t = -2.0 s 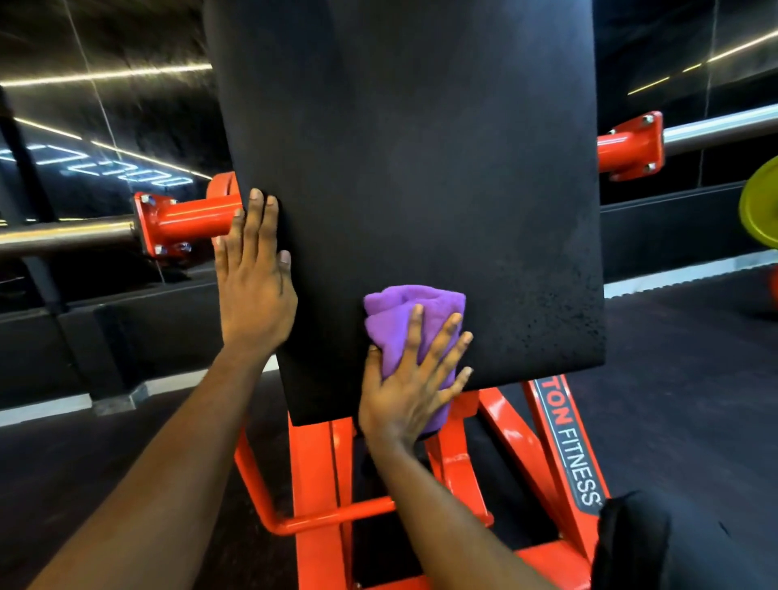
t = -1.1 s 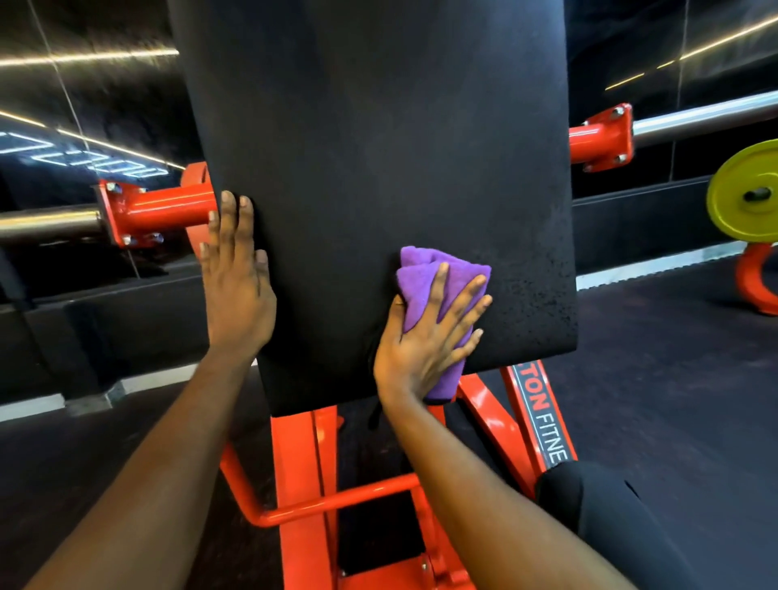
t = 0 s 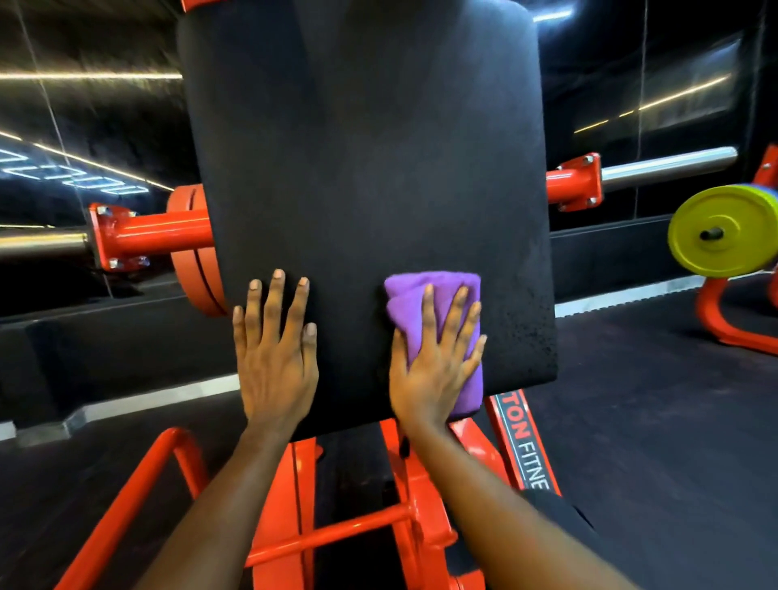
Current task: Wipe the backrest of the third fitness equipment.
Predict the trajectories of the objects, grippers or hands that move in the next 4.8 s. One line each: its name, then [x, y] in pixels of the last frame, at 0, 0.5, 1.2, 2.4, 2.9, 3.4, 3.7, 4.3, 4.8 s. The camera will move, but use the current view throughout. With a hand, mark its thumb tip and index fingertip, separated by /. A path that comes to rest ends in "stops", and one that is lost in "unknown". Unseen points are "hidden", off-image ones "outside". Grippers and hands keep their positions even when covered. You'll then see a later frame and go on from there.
purple microfiber cloth: [438, 335] [512, 249] [516, 327] [533, 233] [544, 339] [552, 293] [553, 367] [539, 214] [536, 203]
left hand: [307, 326]/[296, 283] [370, 307]/[358, 264] [371, 311]/[363, 267] [373, 311]/[363, 267] [373, 310]/[362, 268] [447, 265]/[444, 219] [448, 266]/[443, 221] [440, 183]/[433, 137] [439, 184]/[434, 135]
right hand: [401, 337]/[436, 300] [480, 243]/[516, 206] [463, 309]/[502, 281] [504, 222]/[545, 190] [528, 342]/[557, 315] [544, 265]/[538, 269] [548, 327]/[538, 335] [548, 183]/[547, 188] [555, 150]/[551, 159]

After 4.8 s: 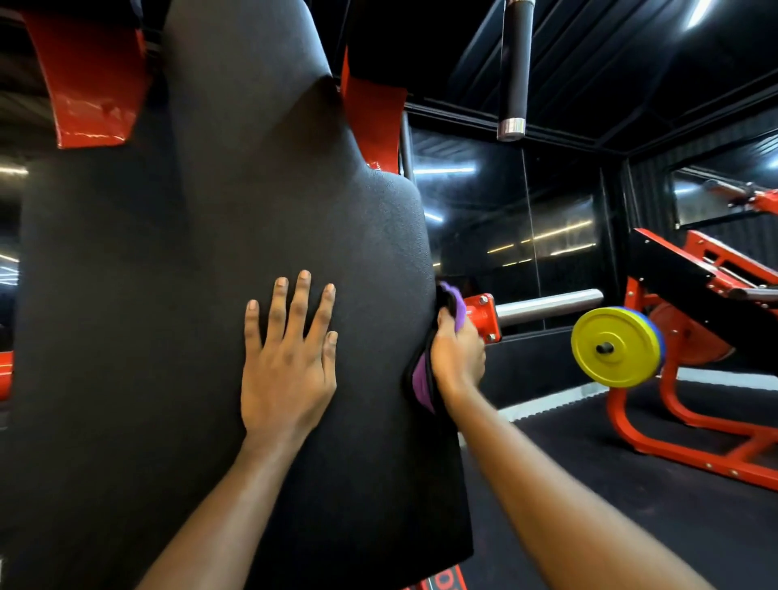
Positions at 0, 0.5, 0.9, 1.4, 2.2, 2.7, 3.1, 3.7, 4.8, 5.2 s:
purple microfiber cloth: [435, 347] [432, 341] [416, 240] [405, 208] [391, 190] [322, 172] [228, 192] [214, 322] [106, 153] [100, 175]
left hand: [327, 334]/[322, 285] [324, 327]/[323, 284] [282, 250]/[275, 206] [283, 252]/[274, 207] [278, 251]/[270, 205] [154, 259]/[151, 210] [104, 261]/[95, 215] [39, 320]/[58, 234] [122, 134]/[120, 122] [112, 167]/[106, 137]
right hand: [446, 299]/[446, 304] [438, 318]/[449, 313] [426, 213]/[434, 223] [370, 196]/[378, 163] [360, 153]/[372, 154] [276, 172]/[266, 120] [182, 222]/[155, 169] [202, 280]/[196, 254] [199, 194]/[193, 155] [202, 193]/[202, 149]

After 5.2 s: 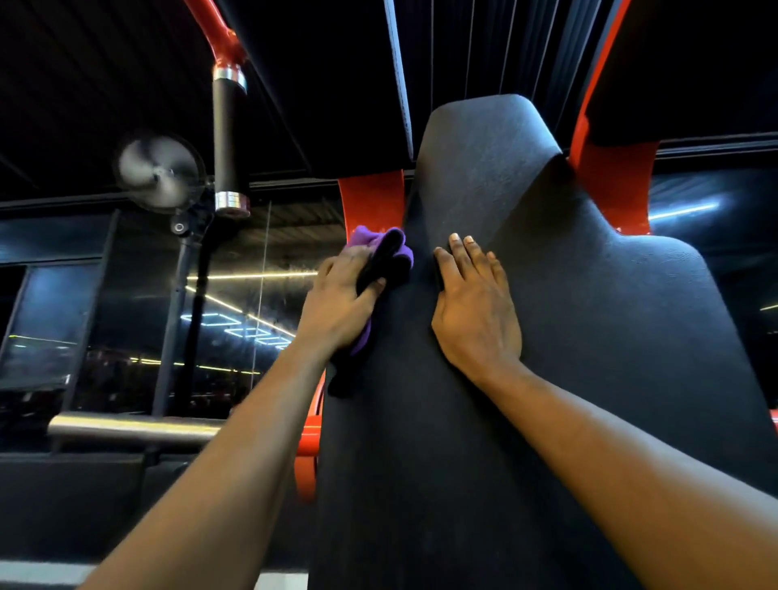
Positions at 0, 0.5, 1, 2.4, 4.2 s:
purple microfiber cloth: [374, 280] [377, 279] [341, 303] [326, 457] outside
left hand: [384, 273]/[379, 250] [387, 281]/[381, 249] [349, 304]/[330, 277] [328, 456]/[305, 423] outside
right hand: [448, 285]/[448, 247] [451, 284]/[454, 245] [454, 289]/[454, 246] [466, 389]/[476, 343] [476, 547]/[487, 482]

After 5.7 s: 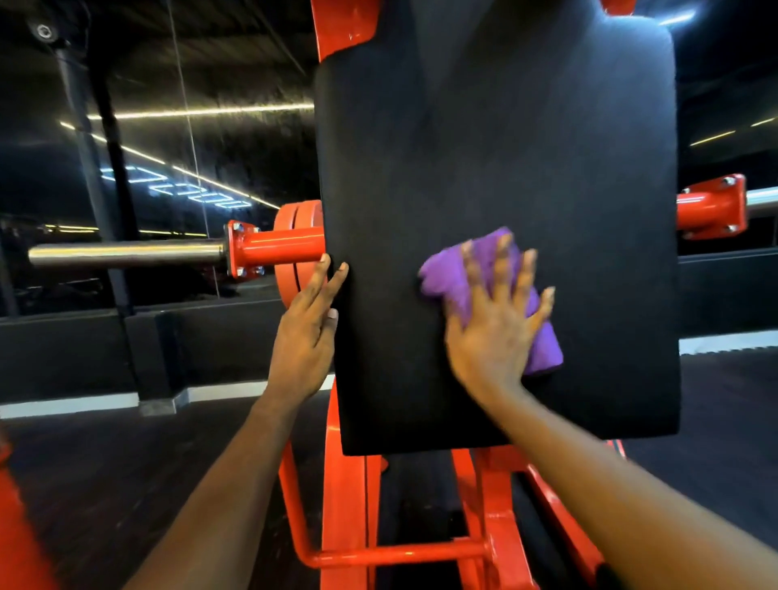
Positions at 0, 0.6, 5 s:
purple microfiber cloth: [490, 302] [430, 393] [580, 382]
left hand: [330, 310]/[343, 264] [336, 316]/[343, 265] [433, 360]/[440, 321]
right hand: [452, 300]/[474, 249] [397, 402]/[414, 349] [528, 353]/[567, 329]

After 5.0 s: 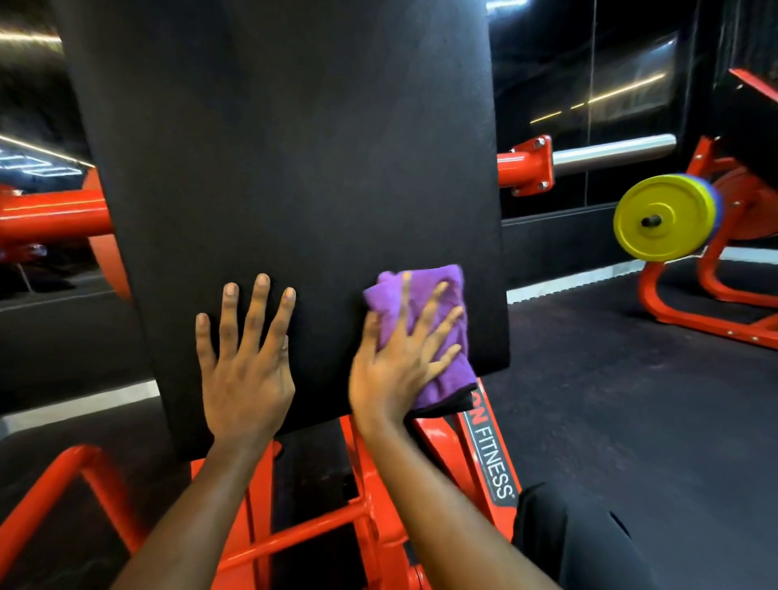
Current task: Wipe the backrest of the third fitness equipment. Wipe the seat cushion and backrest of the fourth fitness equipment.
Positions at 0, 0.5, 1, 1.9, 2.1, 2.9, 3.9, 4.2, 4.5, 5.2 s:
purple microfiber cloth: [424, 335] [467, 339] [505, 344] [641, 408] [709, 420] outside hidden hidden hidden hidden
left hand: [275, 336]/[277, 290] [275, 336]/[277, 290] [278, 341]/[279, 288] [616, 337]/[601, 325] [734, 327]/[697, 323] outside unknown

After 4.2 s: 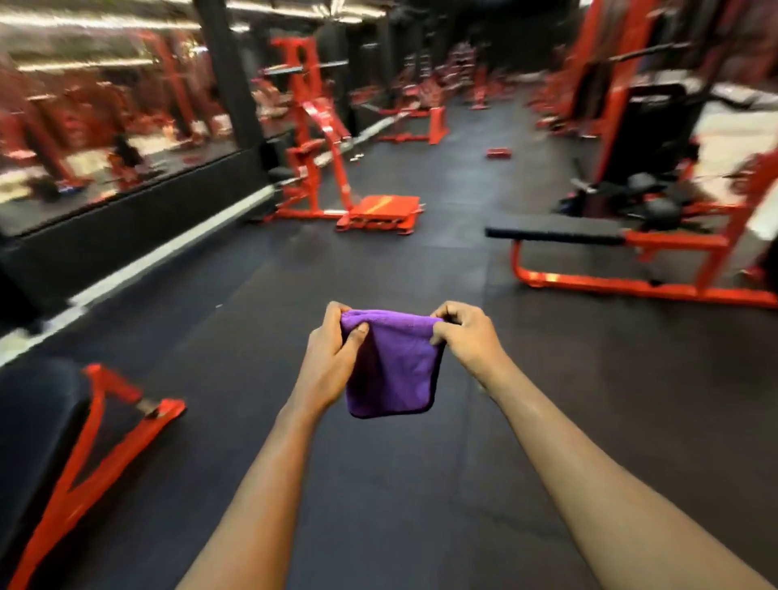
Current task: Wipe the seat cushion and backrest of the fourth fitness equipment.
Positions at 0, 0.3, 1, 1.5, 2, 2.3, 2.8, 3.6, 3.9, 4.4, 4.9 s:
purple microfiber cloth: [393, 362] [530, 288] outside outside hidden hidden hidden hidden hidden hidden hidden
left hand: [361, 326]/[355, 327] [526, 244]/[522, 246] outside outside unknown
right hand: [436, 339]/[431, 334] [587, 276]/[587, 268] outside outside unknown

